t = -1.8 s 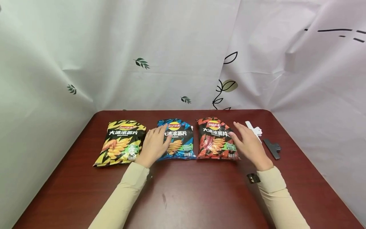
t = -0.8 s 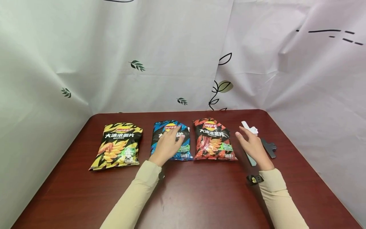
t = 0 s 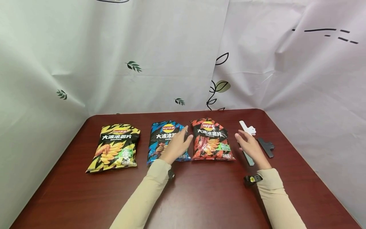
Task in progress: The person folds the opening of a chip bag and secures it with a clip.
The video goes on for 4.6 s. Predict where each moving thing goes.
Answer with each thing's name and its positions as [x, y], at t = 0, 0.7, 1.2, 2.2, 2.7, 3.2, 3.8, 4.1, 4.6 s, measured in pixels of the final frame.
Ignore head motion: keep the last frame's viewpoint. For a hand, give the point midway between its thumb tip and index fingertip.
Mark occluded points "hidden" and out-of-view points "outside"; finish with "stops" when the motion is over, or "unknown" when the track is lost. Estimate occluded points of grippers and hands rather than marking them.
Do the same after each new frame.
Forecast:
left hand: [188, 131] [191, 131] [193, 133] [195, 137] [195, 137] [196, 136] [195, 135] [193, 135] [189, 134]
right hand: [237, 133] [232, 135] [229, 137] [224, 141] [225, 141] [226, 141] [226, 139] [225, 139] [223, 141]

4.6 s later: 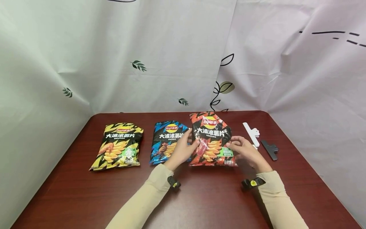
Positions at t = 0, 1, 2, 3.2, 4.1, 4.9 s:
red chip bag: [211, 140] [203, 144] [194, 147] [189, 153] stops
left hand: [193, 135] [185, 139] [175, 142] [171, 147] [170, 147] [166, 137]
right hand: [227, 143] [220, 148] [211, 153] [204, 158] [205, 152] [205, 153]

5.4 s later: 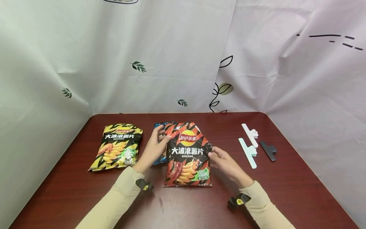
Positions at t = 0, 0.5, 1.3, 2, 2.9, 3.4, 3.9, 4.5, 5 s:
left hand: [163, 130] [166, 124] [178, 123] [186, 126] [188, 128] [187, 129] [189, 128] [188, 130] [187, 131]

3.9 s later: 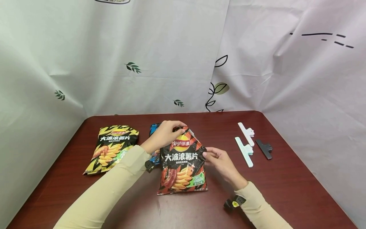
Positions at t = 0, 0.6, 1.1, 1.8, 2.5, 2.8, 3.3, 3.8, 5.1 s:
left hand: [184, 129] [183, 131] [183, 132] [182, 133] [181, 134] [181, 134] [181, 136] [181, 137] [182, 141]

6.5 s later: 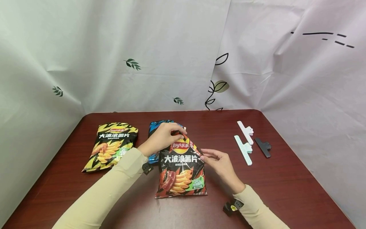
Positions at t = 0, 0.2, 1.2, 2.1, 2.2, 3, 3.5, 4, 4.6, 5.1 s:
right hand: [199, 155] [198, 156] [200, 150] [224, 136] [229, 135] [243, 141] [247, 144] [247, 147] stops

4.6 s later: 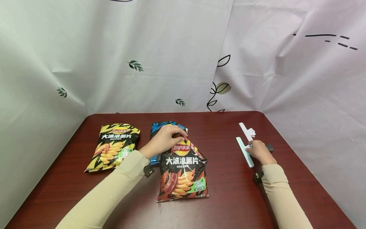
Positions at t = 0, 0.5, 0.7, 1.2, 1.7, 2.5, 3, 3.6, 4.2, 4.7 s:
light blue bag clip: [245, 152] [246, 152] [245, 152] [245, 152] [246, 153] [243, 151] [241, 149] [235, 145] [228, 141] [222, 139]
right hand: [248, 148] [248, 149] [248, 150] [248, 149] [248, 148] [245, 147] [243, 143] [237, 138] [229, 134] [223, 132]

